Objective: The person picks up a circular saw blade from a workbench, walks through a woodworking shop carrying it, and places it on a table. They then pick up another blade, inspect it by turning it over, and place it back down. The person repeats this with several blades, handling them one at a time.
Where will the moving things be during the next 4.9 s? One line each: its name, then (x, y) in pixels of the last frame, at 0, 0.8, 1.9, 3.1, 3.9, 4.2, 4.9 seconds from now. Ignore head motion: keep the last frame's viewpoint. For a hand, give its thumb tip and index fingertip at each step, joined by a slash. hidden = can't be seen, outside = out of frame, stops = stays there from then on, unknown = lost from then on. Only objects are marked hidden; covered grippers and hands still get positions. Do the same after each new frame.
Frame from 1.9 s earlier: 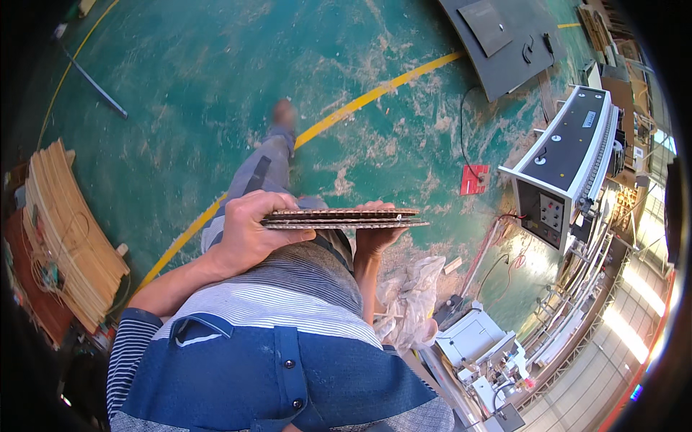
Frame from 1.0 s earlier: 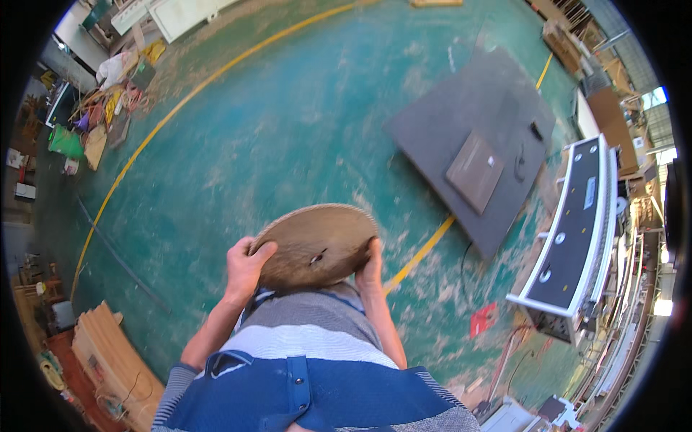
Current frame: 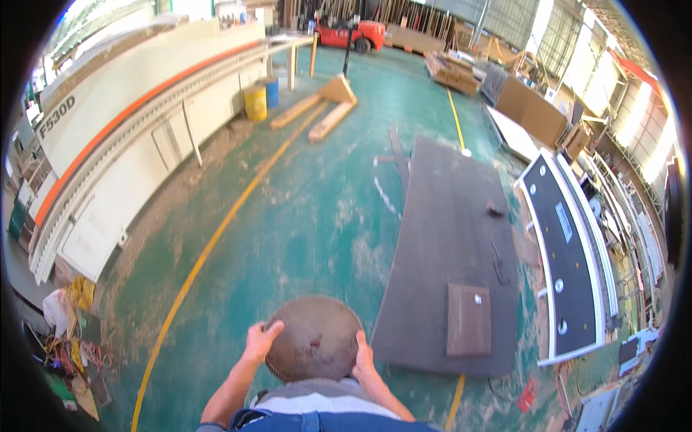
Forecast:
stack of large circular saw blades: (314, 339) (334, 169) (372, 101) (398, 74) (392, 63) (384, 58) (363, 49)
left hand: (282, 325)/(276, 328) (315, 150)/(310, 159) (361, 89)/(359, 94) (390, 69)/(388, 73) (386, 57)/(385, 60) (377, 53)/(377, 57) (356, 47)/(357, 50)
right hand: (361, 330)/(349, 335) (367, 171)/(359, 180) (391, 105)/(387, 110) (411, 75)/(408, 79) (402, 64)/(400, 68) (393, 57)/(391, 62) (370, 47)/(368, 51)

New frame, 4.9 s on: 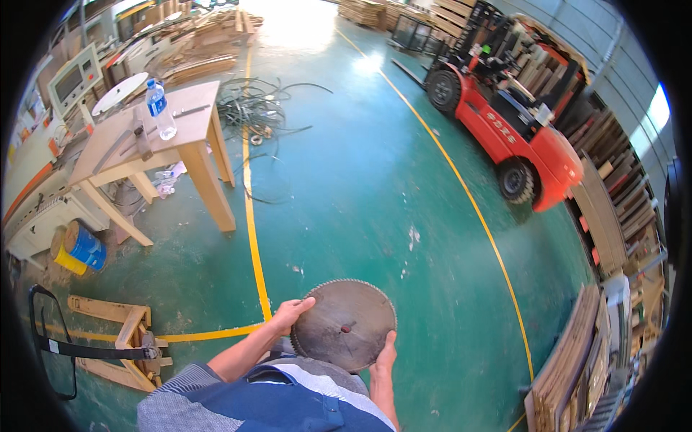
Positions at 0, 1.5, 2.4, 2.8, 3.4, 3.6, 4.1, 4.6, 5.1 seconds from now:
stack of large circular saw blades: (344, 325) (339, 85) (318, 46) (297, 39) (264, 35) (255, 33) (222, 36) (190, 46) (155, 60)
left hand: (311, 300)/(313, 306) (321, 78)/(322, 85) (305, 40)/(307, 44) (285, 35)/(287, 39) (255, 33)/(256, 37) (246, 33)/(247, 37) (215, 36)/(217, 39) (183, 47)/(184, 50) (152, 61)/(153, 65)
right hand: (393, 332)/(380, 330) (361, 80)/(356, 89) (333, 43)/(330, 50) (310, 34)/(308, 41) (273, 30)/(272, 37) (260, 27)/(260, 34) (226, 30)/(226, 37) (192, 41)/(192, 48) (153, 55)/(154, 61)

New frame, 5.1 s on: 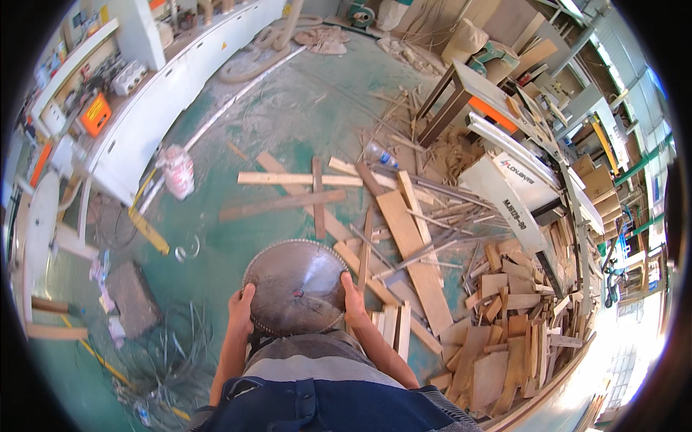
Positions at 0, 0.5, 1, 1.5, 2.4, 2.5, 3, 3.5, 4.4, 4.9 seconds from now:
stack of large circular saw blades: (296, 289) (307, 135) (339, 66) (346, 37) (386, 23) (390, 24) (408, 19) (430, 26) (466, 41) (489, 55)
left hand: (251, 286)/(255, 285) (263, 147)/(265, 155) (302, 83)/(300, 91) (318, 50)/(317, 57) (368, 30)/(366, 36) (372, 31)/(370, 36) (397, 25)/(394, 30) (417, 30)/(415, 35) (458, 44)/(455, 47) (480, 57)/(477, 61)
right hand: (347, 274)/(336, 277) (342, 165)/(332, 178) (360, 102)/(350, 115) (362, 65)/(356, 77) (397, 48)/(391, 55) (401, 47)/(395, 54) (415, 41)/(410, 47) (434, 46)/(429, 49) (466, 58)/(462, 60) (489, 71)/(485, 73)

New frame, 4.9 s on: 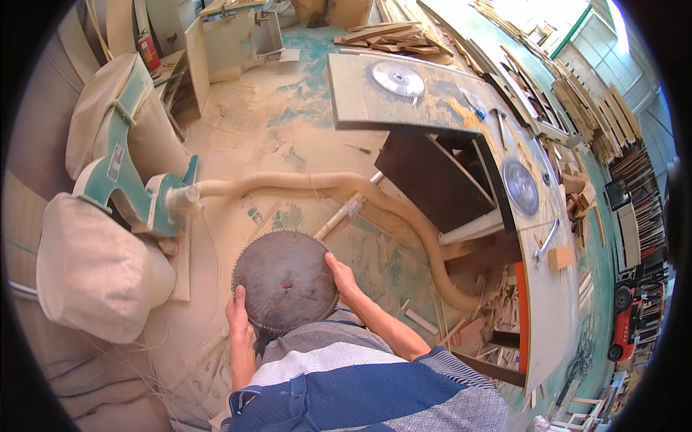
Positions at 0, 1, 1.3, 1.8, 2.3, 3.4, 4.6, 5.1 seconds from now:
stack of large circular saw blades: (285, 282) (320, 110) (353, 92) (363, 91) (363, 85) (330, 80) hidden hidden
left hand: (239, 288)/(247, 288) (312, 113)/(309, 123) (334, 101)/(332, 113) (332, 103)/(327, 115) (341, 97)/(330, 105) (221, 134)/(222, 137) (203, 72)/(203, 76) (180, 88)/(182, 90)
right hand: (329, 254)/(320, 263) (355, 173)/(345, 175) (385, 147)/(375, 155) (382, 143)/(372, 152) (383, 142)/(373, 149) (277, 85)/(281, 84) (259, 51)/(260, 54) (256, 73)/(259, 76)

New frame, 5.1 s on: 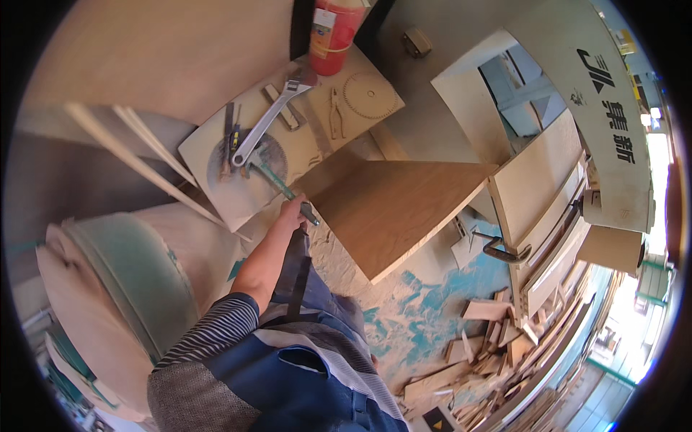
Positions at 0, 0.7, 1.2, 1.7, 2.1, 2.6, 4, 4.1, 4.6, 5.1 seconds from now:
green-handled claw hammer: (279, 184) (287, 170) (371, 99) (376, 84) (384, 82) (377, 111) stops
small circular saw blade: (370, 94) (370, 94) (370, 94) (370, 94) (370, 94) (369, 97) (380, 87) (384, 87) (414, 148) (450, 221)
left hand: (302, 193)/(302, 200) (273, 186)/(267, 196) (346, 129)/(341, 133) (334, 113)/(329, 115) (329, 123)/(329, 108) (368, 132)/(379, 110) (357, 63)/(353, 64) (352, 64)/(352, 65) (368, 93)/(369, 90) (420, 158)/(423, 166)
right hand: (363, 355)/(364, 352) (357, 316)/(358, 311) (338, 341)/(340, 340) (323, 348)/(321, 345) (331, 346)/(325, 343) (322, 356)/(312, 354) (326, 341)/(326, 337) (334, 337)/(334, 333) (462, 249)/(456, 240) (454, 256)/(454, 251)

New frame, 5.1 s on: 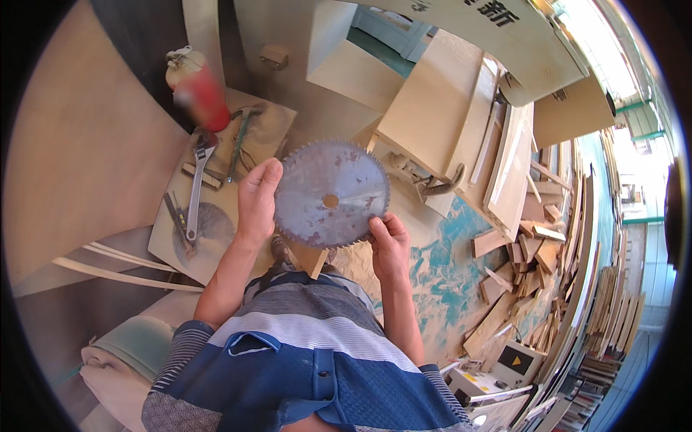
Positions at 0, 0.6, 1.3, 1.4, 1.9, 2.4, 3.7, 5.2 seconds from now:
small circular saw blade: (330, 197) (367, 225) (390, 266) (391, 268) (412, 250) (414, 251) (404, 254) (394, 260)
left hand: (277, 165)/(285, 169) (314, 178)/(338, 187) (390, 269)/(396, 252) (394, 281)/(398, 260) (389, 305)/(400, 284) (383, 289)/(384, 274) (400, 267)/(404, 248) (394, 284)/(393, 255)
right hand: (374, 219)/(372, 215) (400, 244)/(394, 239) (390, 256)/(380, 248) (388, 254)/(377, 246) (446, 293)/(419, 269) (419, 284)/(420, 274) (381, 260)/(373, 247) (369, 265)/(359, 257)

